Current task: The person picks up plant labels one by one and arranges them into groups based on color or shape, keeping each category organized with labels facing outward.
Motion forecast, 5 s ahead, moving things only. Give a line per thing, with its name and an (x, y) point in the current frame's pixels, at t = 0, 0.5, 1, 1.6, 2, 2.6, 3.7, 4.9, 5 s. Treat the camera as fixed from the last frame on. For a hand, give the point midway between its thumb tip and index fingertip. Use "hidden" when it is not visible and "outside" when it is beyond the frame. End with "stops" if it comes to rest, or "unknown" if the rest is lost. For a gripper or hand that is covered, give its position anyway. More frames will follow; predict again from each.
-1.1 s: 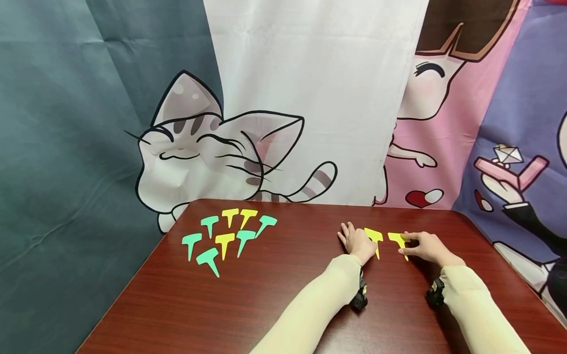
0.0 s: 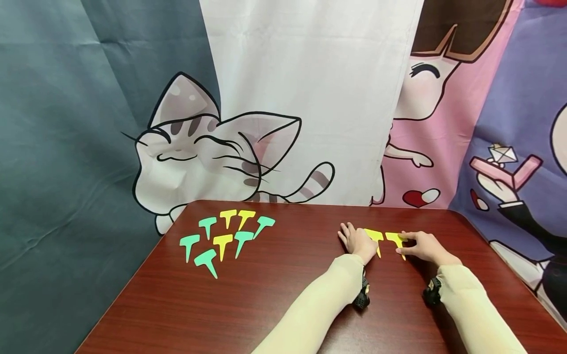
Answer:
left hand: (372, 245) (372, 246) (360, 234) (347, 226) (334, 223) (316, 221) (282, 225) (251, 238) (248, 239)

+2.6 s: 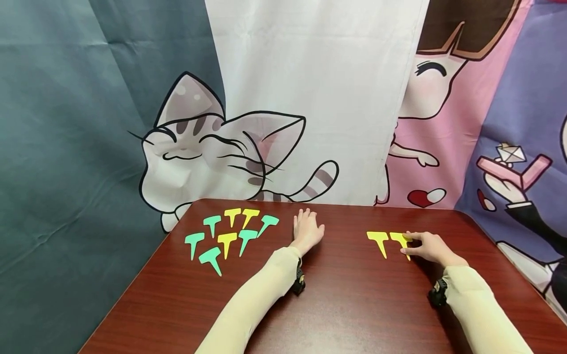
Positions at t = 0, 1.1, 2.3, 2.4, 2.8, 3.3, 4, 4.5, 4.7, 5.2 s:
left hand: (319, 220) (286, 224) (255, 236) (252, 237) (241, 241) (228, 246) (224, 249) stops

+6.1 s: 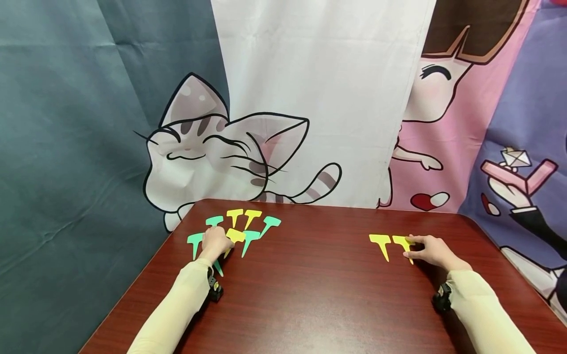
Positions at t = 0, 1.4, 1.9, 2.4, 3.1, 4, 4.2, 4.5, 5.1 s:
yellow T-shaped plant label: (235, 237) (237, 236) (236, 235) (243, 234) (260, 231) (286, 232) (292, 233) (299, 233) (312, 234)
left hand: (226, 246) (228, 246) (227, 246) (233, 245) (251, 243) (274, 242) (280, 242) (288, 243) (302, 242)

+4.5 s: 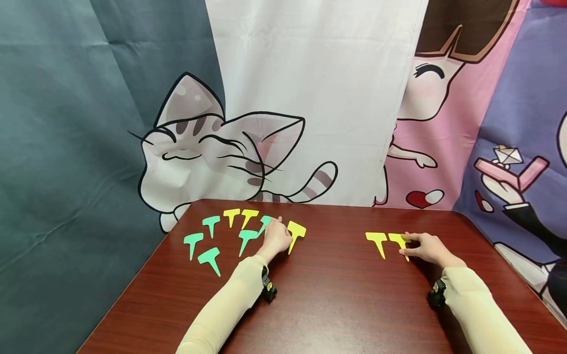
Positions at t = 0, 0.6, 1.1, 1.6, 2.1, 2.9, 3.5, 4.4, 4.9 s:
yellow T-shaped plant label: (296, 232) (308, 233) (320, 234) (332, 236) (343, 238) (354, 238) (359, 237) stops
left hand: (284, 242) (298, 241) (312, 242) (324, 241) (337, 245) (350, 244) (356, 245) (356, 245) (343, 238)

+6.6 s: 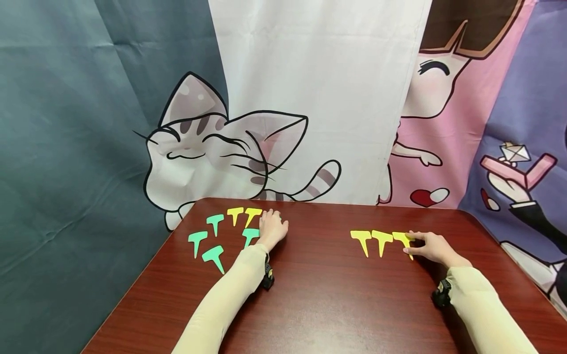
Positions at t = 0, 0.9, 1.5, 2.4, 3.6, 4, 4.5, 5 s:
left hand: (282, 217) (256, 219) (248, 222) (245, 216) stops

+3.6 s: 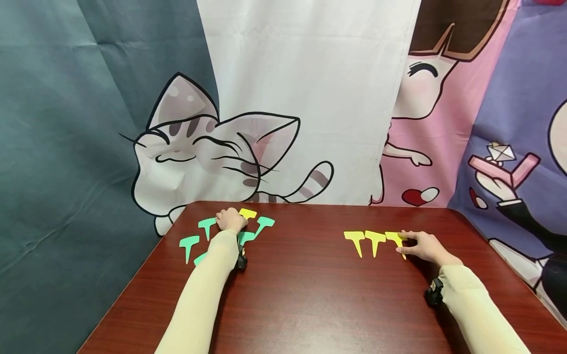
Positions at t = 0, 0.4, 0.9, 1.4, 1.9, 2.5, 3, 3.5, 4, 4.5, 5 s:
yellow T-shaped plant label: (247, 214) (247, 214) (248, 213) (250, 211) (251, 210) (252, 207) (261, 209) (272, 212) (285, 217) (299, 223) (309, 228)
left hand: (237, 219) (239, 219) (239, 220) (241, 220) (242, 220) (244, 218) (252, 221) (263, 225) (277, 230) (290, 236) (301, 236)

